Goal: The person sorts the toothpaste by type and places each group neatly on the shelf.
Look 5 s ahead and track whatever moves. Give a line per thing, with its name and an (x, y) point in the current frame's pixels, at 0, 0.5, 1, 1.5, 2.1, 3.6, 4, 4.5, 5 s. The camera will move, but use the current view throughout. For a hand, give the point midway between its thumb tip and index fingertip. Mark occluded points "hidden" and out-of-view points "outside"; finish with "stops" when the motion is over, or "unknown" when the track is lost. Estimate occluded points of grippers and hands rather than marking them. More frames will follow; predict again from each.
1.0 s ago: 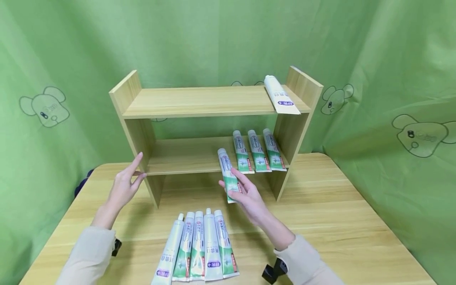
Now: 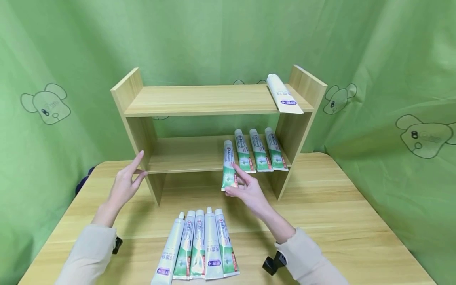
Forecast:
green and white toothpaste tube: (229, 165) (229, 160) (229, 157) (229, 156) (229, 152) stops
right hand: (241, 174) (241, 171) (242, 171) (241, 170) (241, 166) (244, 169) (243, 180) (241, 186) (238, 193)

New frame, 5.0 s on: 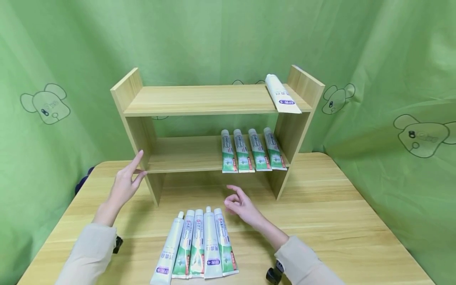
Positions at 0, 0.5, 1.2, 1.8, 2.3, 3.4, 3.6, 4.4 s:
green and white toothpaste tube: (224, 241) (224, 241) (224, 241) (224, 242) (225, 240) (226, 216) (227, 215) (222, 212)
right hand: (237, 192) (235, 201) (234, 214) (231, 221) (232, 221) (232, 198) stops

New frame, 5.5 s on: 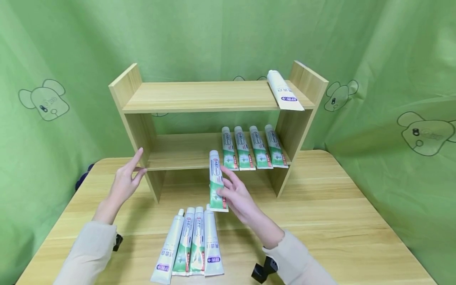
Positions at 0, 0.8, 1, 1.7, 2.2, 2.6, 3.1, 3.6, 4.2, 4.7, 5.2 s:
green and white toothpaste tube: (217, 180) (213, 172) (211, 169) (213, 159) (213, 155) (213, 153) (212, 151) stops
right hand: (231, 178) (227, 176) (224, 178) (226, 173) (226, 171) (225, 169) (224, 167) (224, 165) (225, 164) (226, 166) (228, 177)

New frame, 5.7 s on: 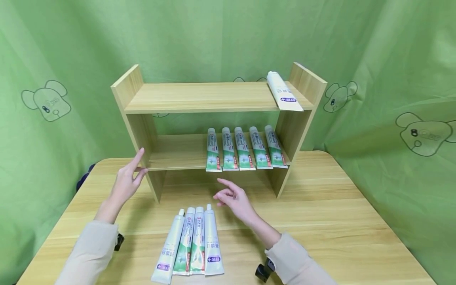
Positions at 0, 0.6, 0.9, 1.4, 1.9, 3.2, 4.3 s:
white toothpaste tube with purple logo: (212, 241) (212, 241) (212, 241) (212, 241) (212, 240) (215, 240) (220, 231)
right hand: (229, 186) (228, 198) (228, 203) (227, 211) (224, 215) (223, 219) (225, 206)

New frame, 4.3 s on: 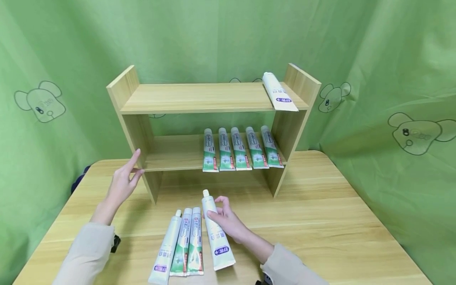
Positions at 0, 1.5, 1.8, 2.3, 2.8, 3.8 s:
white toothpaste tube with purple logo: (217, 230) (237, 200) (250, 184) (258, 160) (267, 128) (245, 89)
right hand: (222, 206) (244, 184) (255, 166) (267, 139) (278, 108) (260, 71)

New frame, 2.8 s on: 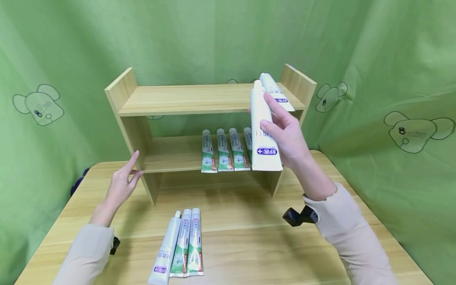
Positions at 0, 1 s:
white toothpaste tube with purple logo: (264, 128) (242, 90)
right hand: (275, 108) (256, 72)

